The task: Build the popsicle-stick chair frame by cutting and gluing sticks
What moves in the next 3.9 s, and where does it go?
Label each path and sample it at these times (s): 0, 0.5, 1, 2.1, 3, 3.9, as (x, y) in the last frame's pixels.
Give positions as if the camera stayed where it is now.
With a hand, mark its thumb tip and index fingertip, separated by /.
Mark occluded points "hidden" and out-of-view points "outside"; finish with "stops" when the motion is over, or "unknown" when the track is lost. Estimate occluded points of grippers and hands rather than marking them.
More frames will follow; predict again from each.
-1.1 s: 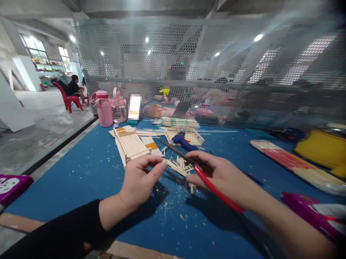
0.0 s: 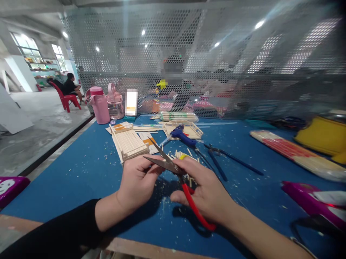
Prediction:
red-handled scissors: (181, 175) (181, 176) (181, 177) (184, 177) (187, 173) (205, 171)
left hand: (160, 164)/(168, 164) (160, 162)/(169, 165) (161, 164)/(169, 167) (157, 165)/(166, 170) (163, 160)/(166, 166) (176, 182)/(178, 186)
right hand: (170, 198)/(168, 164) (172, 202)/(165, 165) (170, 193)/(168, 167) (172, 197)/(170, 166) (174, 185)/(171, 160) (206, 174)/(203, 169)

